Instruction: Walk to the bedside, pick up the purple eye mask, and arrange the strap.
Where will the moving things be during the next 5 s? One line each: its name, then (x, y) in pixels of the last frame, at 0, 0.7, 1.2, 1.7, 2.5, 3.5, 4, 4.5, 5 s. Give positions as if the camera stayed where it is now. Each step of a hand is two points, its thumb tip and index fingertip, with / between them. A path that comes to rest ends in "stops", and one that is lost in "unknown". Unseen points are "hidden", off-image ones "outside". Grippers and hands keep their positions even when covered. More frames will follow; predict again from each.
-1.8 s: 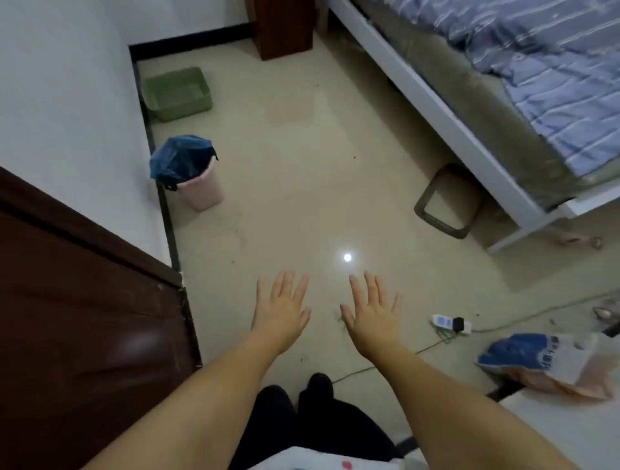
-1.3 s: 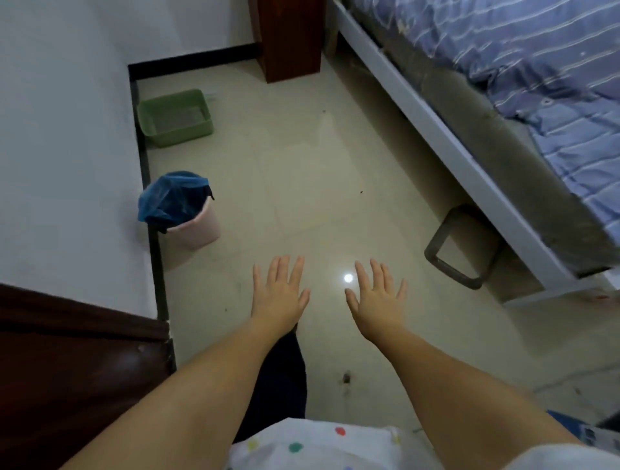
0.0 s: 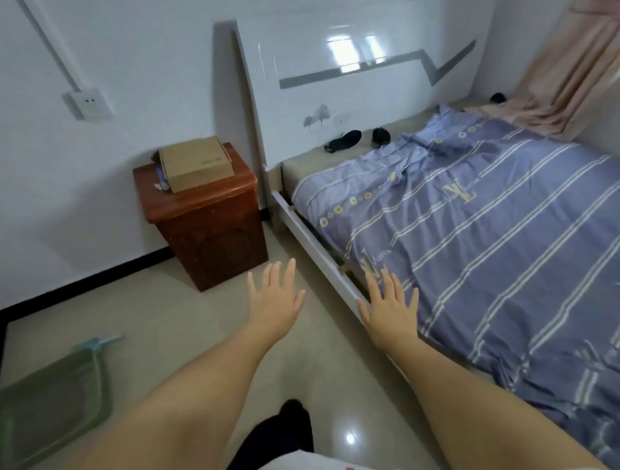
purple eye mask: (344, 141) (344, 141) (344, 141) (351, 138) (352, 99) (268, 60) (284, 70) (281, 82) (303, 94)
left hand: (301, 287)/(288, 256) (339, 153)/(334, 139) (338, 157)/(340, 148) (342, 145)/(347, 146) (347, 99)/(336, 87) (257, 88)/(257, 88) (235, 66)/(236, 58) (270, 100)/(261, 56) (286, 68)/(297, 54)
right hand: (360, 295)/(370, 271) (372, 159)/(377, 150) (354, 170)/(359, 168) (351, 178)/(358, 174) (359, 91)/(359, 105) (274, 62)/(274, 56) (288, 72)/(289, 71) (283, 86)/(282, 89) (275, 84)/(269, 85)

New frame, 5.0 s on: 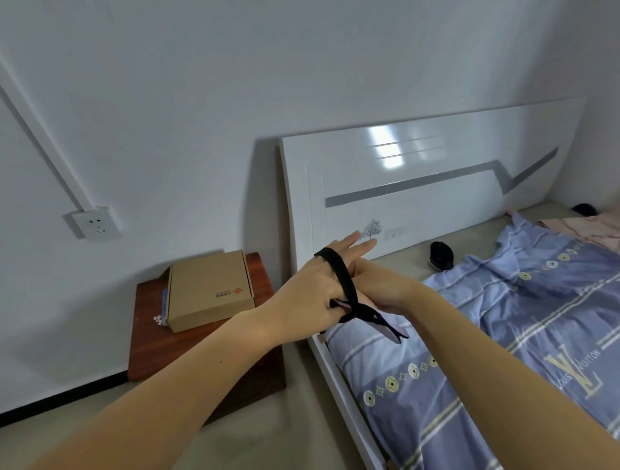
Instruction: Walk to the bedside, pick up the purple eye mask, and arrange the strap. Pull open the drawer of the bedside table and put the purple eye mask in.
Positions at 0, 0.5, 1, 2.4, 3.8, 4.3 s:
purple eye mask: (376, 323) (355, 290) (290, 330) (262, 372) (194, 397) (188, 398)
wooden bedside table drawer: hidden hidden (197, 358) (222, 367) (246, 382) (246, 382)
left hand: (348, 268)/(367, 244) (310, 283)/(342, 264) (252, 340)/(276, 320) (158, 417)/(151, 403) (182, 403)/(169, 405) (232, 326)/(231, 314)
right hand: (327, 291)/(317, 291) (355, 276)/(343, 276) (295, 321)/(297, 330) (270, 365)/(271, 363) (205, 389)/(212, 378) (269, 322)/(276, 309)

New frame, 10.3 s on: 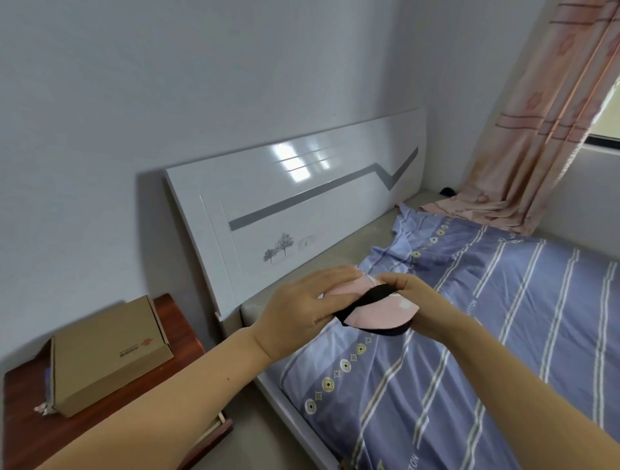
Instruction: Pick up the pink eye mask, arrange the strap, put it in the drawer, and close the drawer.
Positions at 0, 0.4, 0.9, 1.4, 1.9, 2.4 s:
pink eye mask: (376, 306) (311, 323) (157, 457) (166, 437) (160, 436) hidden
wooden bedside table drawer: (206, 438) (206, 438) (206, 438) (206, 438) (113, 446) (100, 423)
left hand: (344, 293)/(358, 290) (266, 324)/(293, 298) outside (157, 459)/(161, 453) outside outside
right hand: (374, 301)/(360, 298) (320, 308)/(308, 311) (180, 443)/(183, 449) (181, 426)/(184, 425) (197, 447)/(195, 446) (175, 408)/(175, 393)

